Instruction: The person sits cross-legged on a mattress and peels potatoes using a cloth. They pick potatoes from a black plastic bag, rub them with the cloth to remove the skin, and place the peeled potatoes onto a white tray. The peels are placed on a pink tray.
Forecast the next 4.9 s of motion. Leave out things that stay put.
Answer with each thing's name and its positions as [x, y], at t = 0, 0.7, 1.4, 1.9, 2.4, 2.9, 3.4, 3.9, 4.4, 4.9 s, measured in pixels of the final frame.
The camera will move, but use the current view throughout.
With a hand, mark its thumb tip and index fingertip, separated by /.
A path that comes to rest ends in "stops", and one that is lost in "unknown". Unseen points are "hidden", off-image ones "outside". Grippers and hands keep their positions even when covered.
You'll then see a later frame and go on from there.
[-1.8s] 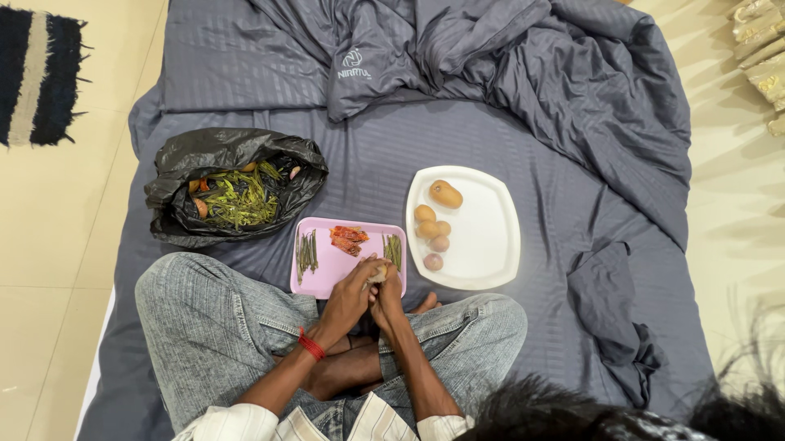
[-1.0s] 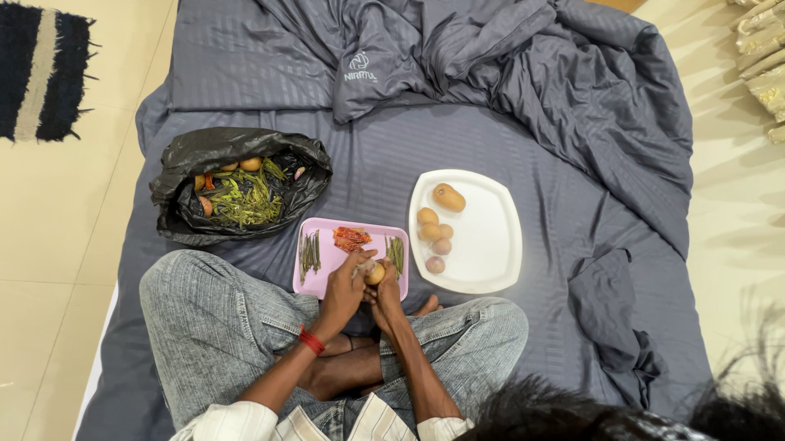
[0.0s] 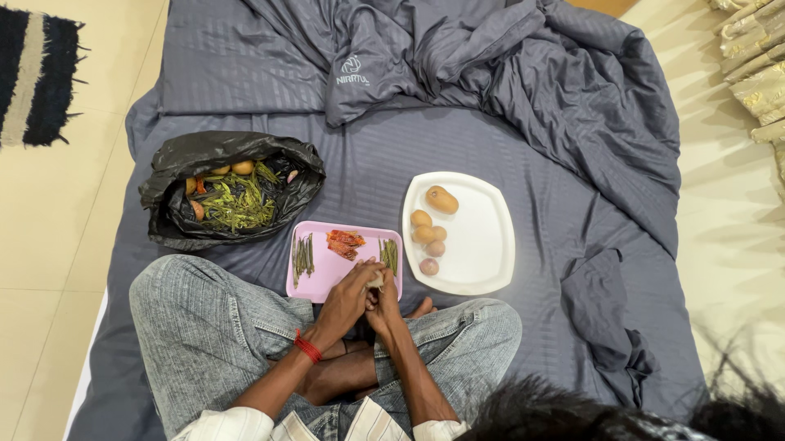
grey-beige cloth: [375, 281] [358, 270] [363, 276] [362, 279] [354, 271] [361, 272] [358, 273] [349, 268] [363, 274] [360, 270]
left hand: [363, 284]/[382, 263] [357, 276]/[365, 262] [355, 275]/[365, 261] [357, 280]/[368, 263] [353, 269]/[359, 257] [355, 276]/[366, 257] [357, 279]/[363, 270] [356, 266]/[357, 268] [357, 277]/[368, 264] [362, 273]/[367, 268]

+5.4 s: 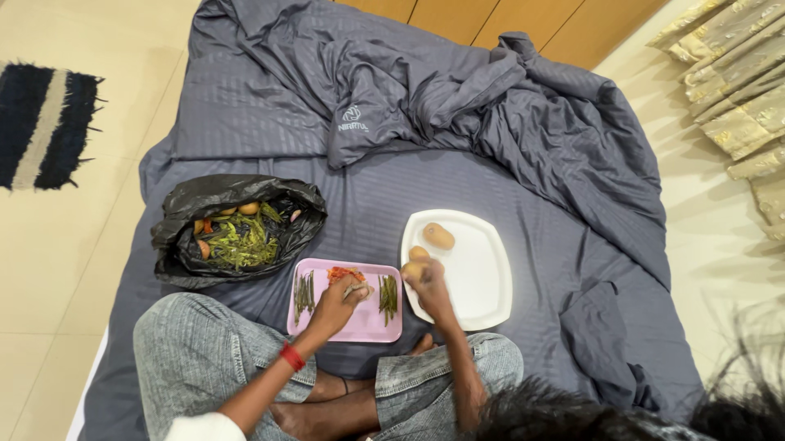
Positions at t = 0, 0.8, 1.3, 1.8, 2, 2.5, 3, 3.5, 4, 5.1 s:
grey-beige cloth: [357, 290] [343, 273] [341, 276] [313, 273] [316, 276] [330, 267] [328, 268] [324, 289] [334, 293] [340, 303]
small yellow potato: [412, 271] [437, 248] stops
dark green bean pod: hidden hidden hidden hidden hidden hidden hidden [282, 223] [347, 291] hidden
left hand: [365, 289]/[362, 289] [349, 267]/[346, 270] [341, 264]/[341, 267] [304, 256]/[312, 259] [307, 261]/[314, 258] [302, 263]/[313, 261] [316, 266]/[319, 270] [315, 274]/[324, 270] [322, 282]/[332, 281] [339, 297]/[343, 291]
right hand: [406, 273]/[415, 262] [437, 250]/[443, 243] [416, 240]/[414, 228] [292, 222]/[275, 214] [272, 227]/[249, 224] [250, 222]/[232, 209] [247, 224]/[236, 206] [297, 235]/[298, 229] [352, 293]/[351, 286] [349, 298]/[349, 293]

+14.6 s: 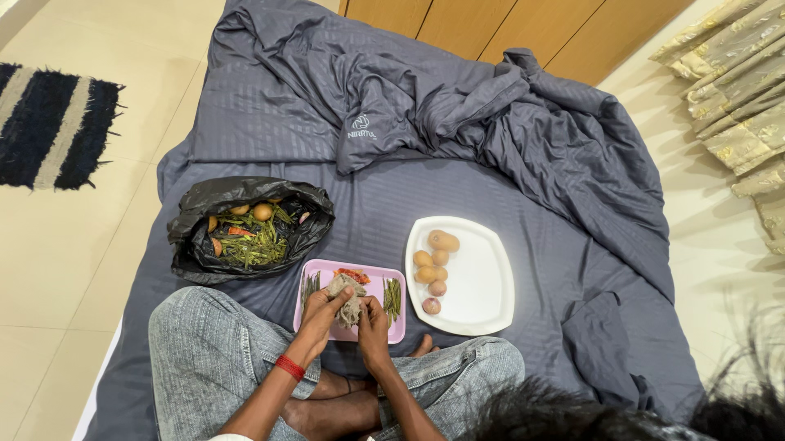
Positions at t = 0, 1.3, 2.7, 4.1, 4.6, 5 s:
grey-beige cloth: [348, 298] [348, 299] [345, 296] [346, 299] [319, 281] [290, 273]
left hand: [349, 289]/[355, 294] [352, 291]/[359, 292] [343, 285]/[350, 289] [348, 292]/[354, 297] [317, 270]/[327, 274] [288, 264]/[293, 270]
right hand: [360, 302]/[354, 307] [360, 304]/[354, 307] [357, 306]/[351, 312] [354, 315]/[358, 309] [353, 311]/[355, 315] [341, 312]/[344, 317]

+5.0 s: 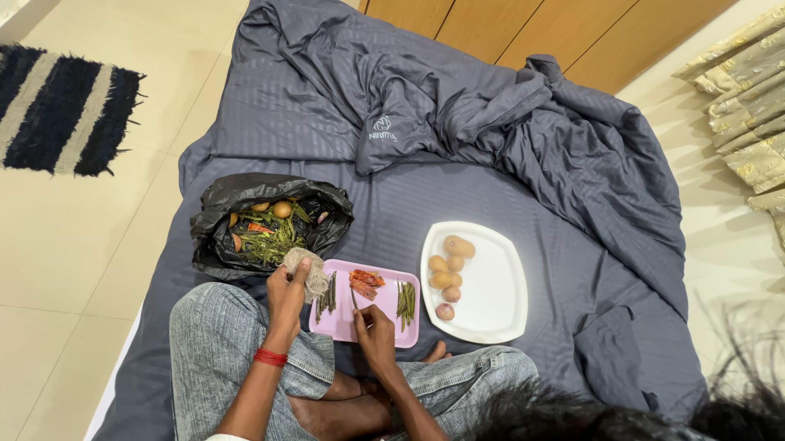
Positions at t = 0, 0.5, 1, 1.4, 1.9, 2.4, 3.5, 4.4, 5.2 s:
grey-beige cloth: [308, 271] [305, 272] [307, 272] [304, 273] [306, 274] [305, 271] hidden [350, 301] [365, 301]
dark green bean pod: [355, 299] [340, 294] [332, 292] hidden hidden hidden hidden hidden hidden
reddish-brown potato: [237, 243] [237, 243] [237, 243] [237, 243] [237, 243] [237, 243] [235, 239] [370, 294] [373, 296]
left hand: [306, 262]/[310, 268] [303, 261]/[309, 268] [304, 262]/[309, 268] [302, 262]/[307, 266] [304, 262]/[309, 267] [298, 261]/[307, 268] [299, 274]/[306, 266] [348, 294]/[347, 280] [357, 306]/[367, 290]
right hand: [356, 312]/[359, 317] [342, 307]/[347, 303] [333, 297]/[338, 284] [323, 295]/[337, 275] [325, 295]/[339, 275] [323, 243]/[313, 235] [245, 251]/[232, 228] [383, 288]/[368, 279] [382, 290]/[366, 300]

